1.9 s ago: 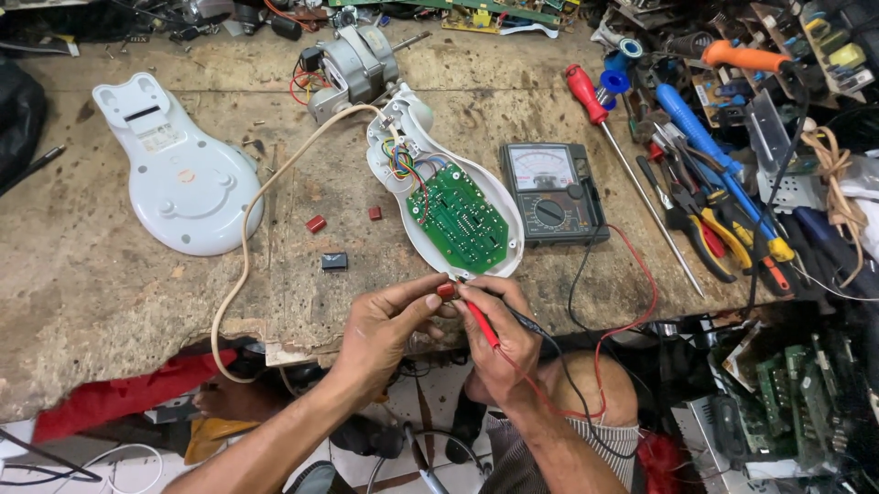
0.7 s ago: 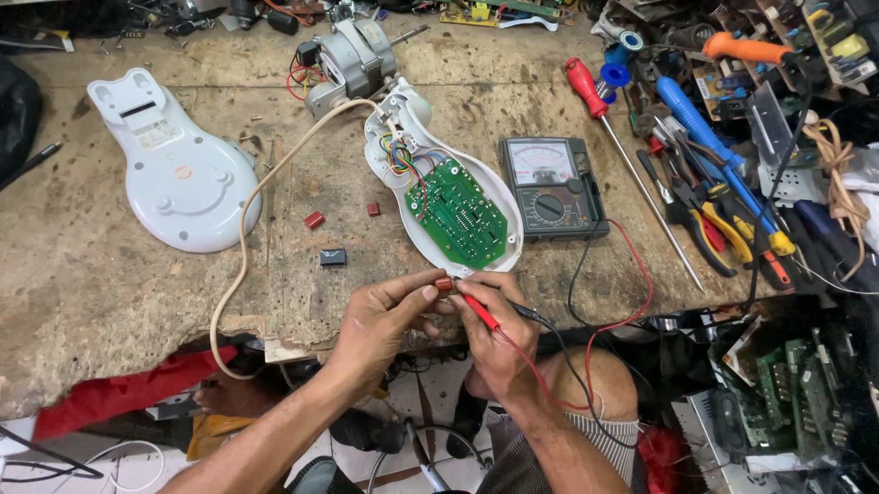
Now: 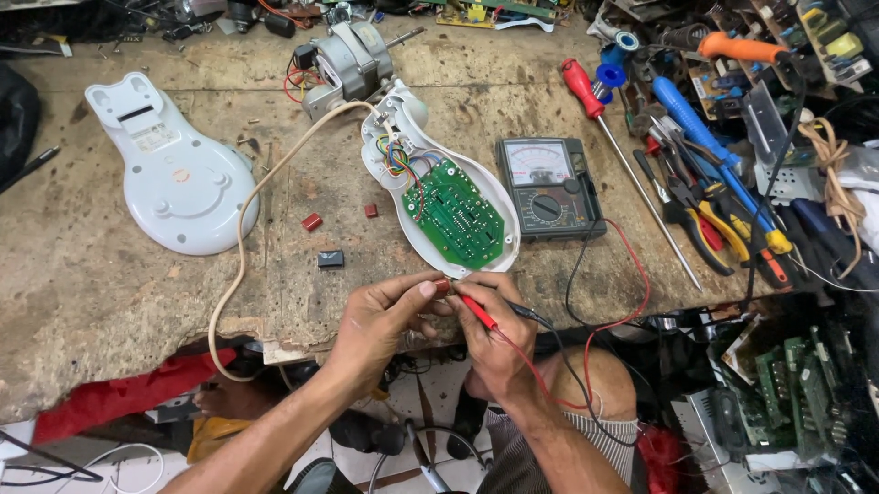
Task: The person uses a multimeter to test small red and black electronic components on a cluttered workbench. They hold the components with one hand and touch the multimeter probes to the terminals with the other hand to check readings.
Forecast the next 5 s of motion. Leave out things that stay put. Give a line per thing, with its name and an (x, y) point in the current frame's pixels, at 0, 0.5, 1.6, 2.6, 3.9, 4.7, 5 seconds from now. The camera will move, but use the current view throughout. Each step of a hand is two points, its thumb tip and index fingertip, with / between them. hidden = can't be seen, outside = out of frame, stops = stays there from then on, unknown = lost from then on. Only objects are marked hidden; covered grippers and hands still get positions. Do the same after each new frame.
small red film capacitor: (441, 285) (425, 281) (444, 302) (442, 295) (438, 293) (423, 279) (426, 279)
red multimeter probe: (477, 310) (482, 315) (507, 326) (501, 332) (508, 322) (506, 314) (464, 314)
left hand: (433, 287)/(442, 273) (425, 287)/(428, 265) (441, 308)/(444, 299) (445, 310)/(430, 300) (434, 297)/(436, 287) (417, 280)/(428, 266) (425, 291)/(432, 267)
right hand: (453, 293)/(454, 285) (455, 296)/(457, 286) (477, 326)/(478, 308) (471, 328)/(474, 308) (478, 321)/(479, 305) (478, 313)/(471, 292) (441, 317)/(440, 283)

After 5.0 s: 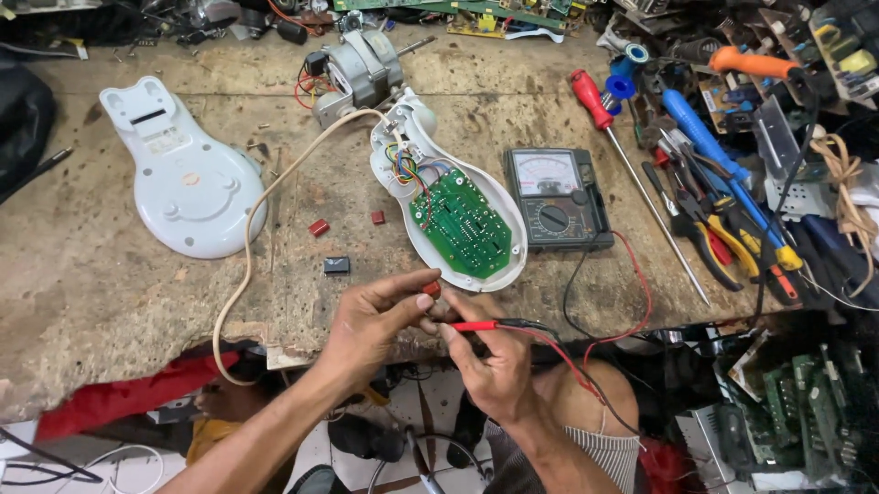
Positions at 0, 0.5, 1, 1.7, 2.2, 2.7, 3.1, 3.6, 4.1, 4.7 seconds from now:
small red film capacitor: (431, 288) (433, 285) (431, 284) (431, 283) (431, 284) (395, 273) (369, 265) stops
small red film capacitor: (378, 217) (378, 217) (378, 217) (378, 217) (378, 217) (378, 217) (378, 217) (412, 248) (456, 289) (454, 285)
red multimeter probe: (470, 325) (477, 318) (475, 317) (474, 317) (473, 316) (480, 318) (480, 321) (495, 318) stops
black multimeter probe: (503, 322) (510, 316) (508, 314) (506, 313) (505, 313) (517, 315) (518, 318) (527, 319) (536, 320) (535, 318)
left hand: (431, 301)/(438, 276) (427, 297)/(438, 278) (426, 295)/(437, 278) (425, 294)/(436, 277) (425, 293)/(436, 278) (384, 283)/(396, 277) (368, 220)/(366, 206) (397, 247)/(400, 243) (450, 292)/(458, 276) (446, 293)/(455, 275)
right hand: (447, 327)/(446, 294) (447, 327)/(445, 294) (447, 326)/(444, 290) (446, 326)/(443, 290) (445, 326)/(442, 291) (454, 325)/(450, 295) (456, 327)/(451, 298) (468, 322)/(465, 294) stops

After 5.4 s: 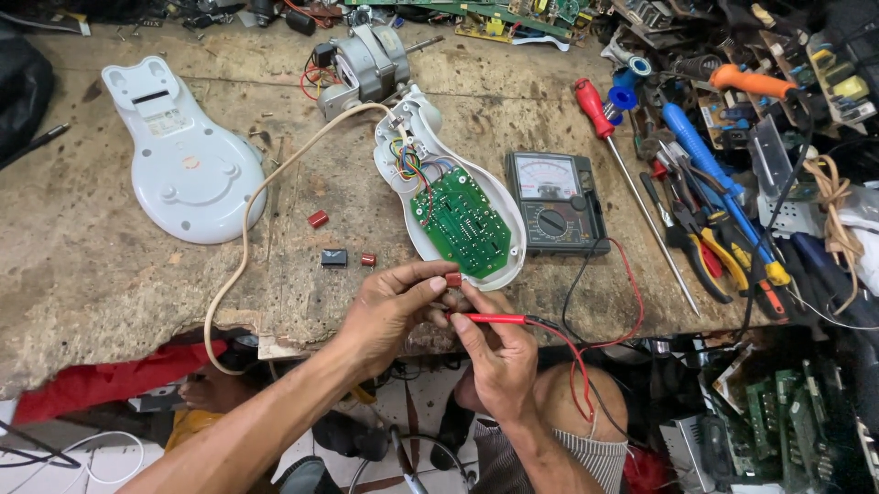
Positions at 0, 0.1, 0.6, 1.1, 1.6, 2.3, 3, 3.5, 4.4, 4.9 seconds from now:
small red film capacitor: (453, 280) (453, 279) (451, 279) (451, 277) (451, 278) (451, 278) (450, 278) (450, 278) (431, 276) (453, 300)
red multimeter probe: (493, 318) (492, 317) (491, 317) (490, 315) (490, 315) (489, 315) (488, 314) (488, 313) (524, 343) (516, 345)
left hand: (444, 285)/(455, 269) (443, 284)/(455, 269) (443, 285)/(455, 268) (442, 284)/(454, 268) (442, 284)/(454, 268) (442, 283)/(454, 267) (441, 283)/(453, 267) (441, 282)/(454, 267) (426, 279)/(431, 265) (448, 300)/(453, 291)
right hand: (458, 318)/(464, 284) (458, 317)/(464, 284) (457, 316)/(463, 283) (457, 316)/(461, 283) (457, 316)/(461, 282) (456, 315)/(461, 283) (455, 315)/(459, 282) (455, 315)/(458, 281) (491, 331)/(494, 306) (484, 337)/(489, 311)

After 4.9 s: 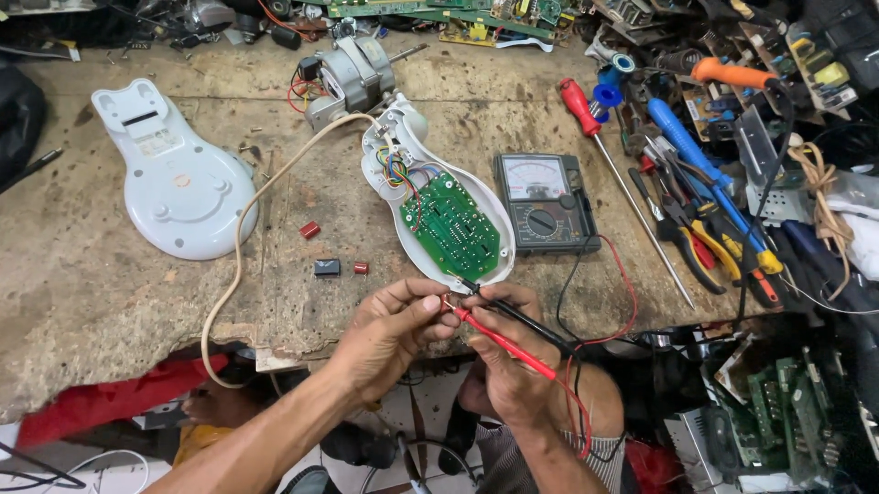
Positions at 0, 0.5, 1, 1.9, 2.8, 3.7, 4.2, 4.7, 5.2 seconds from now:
left hand: (439, 304)/(444, 294) (439, 315)/(443, 305) (436, 311)/(433, 295) (444, 322)/(429, 314) (437, 310)/(435, 299) (434, 310)/(428, 299) (442, 318)/(428, 305) (441, 316)/(427, 306) (432, 305)/(437, 293)

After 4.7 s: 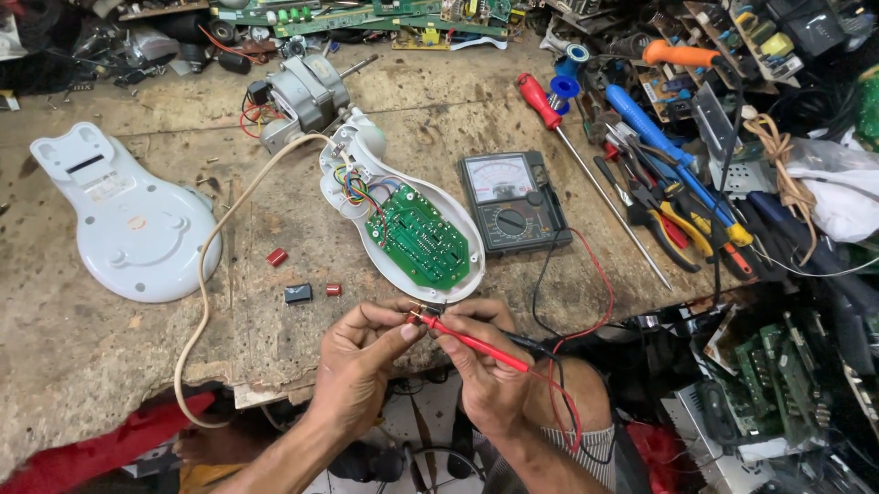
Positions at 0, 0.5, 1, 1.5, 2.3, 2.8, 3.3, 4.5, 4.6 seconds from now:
red multimeter probe: (477, 344) (479, 347) (480, 346) (481, 346) (464, 351) (470, 347) (473, 342) (469, 332) (457, 336)
right hand: (444, 337)/(443, 321) (444, 342)/(444, 321) (445, 341)/(445, 322) (448, 342)/(447, 321) (433, 343)/(433, 321) (438, 339)/(438, 321) (441, 341)/(441, 321) (440, 328)/(436, 303) (423, 331)/(420, 307)

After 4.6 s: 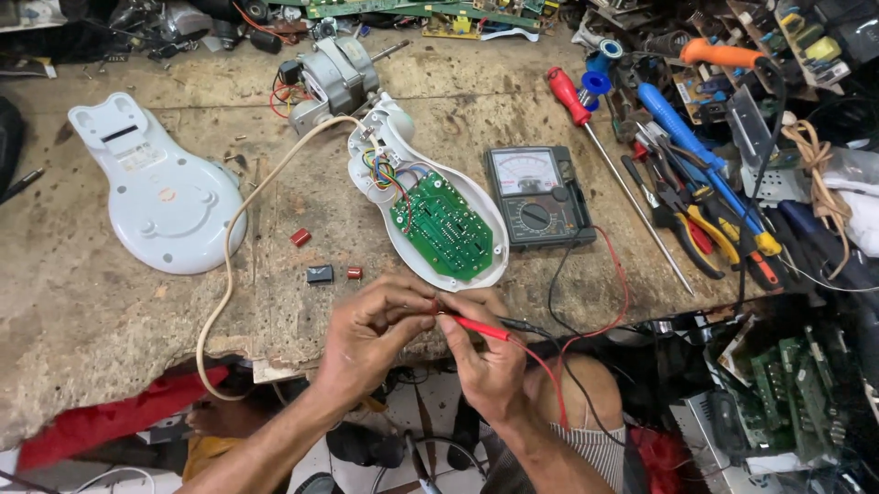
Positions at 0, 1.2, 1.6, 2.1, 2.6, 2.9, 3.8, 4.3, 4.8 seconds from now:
small red film capacitor: (435, 310) (431, 297) (434, 296) (431, 293) (430, 292) (430, 292) (326, 248) hidden hidden
red multimeter probe: (478, 327) (477, 319) (479, 309) (475, 308) (472, 307) (472, 305) hidden hidden hidden
black multimeter probe: (508, 322) (499, 310) (517, 295) (512, 295) (508, 293) (509, 292) hidden hidden hidden
left hand: (432, 321)/(431, 311) (423, 301)/(428, 287) (429, 307)/(433, 284) (426, 306)/(432, 282) (425, 303)/(431, 281) (426, 303)/(432, 281) (325, 262)/(332, 241) (349, 269)/(359, 260) (325, 260)/(331, 252)
right hand: (445, 319)/(443, 295) (440, 311)/(435, 311) (440, 308)/(437, 316) (437, 306)/(433, 312) (436, 304)/(430, 309) (436, 304)/(431, 310) (620, 445)/(626, 439) outside/(627, 428) (470, 211)/(480, 175)

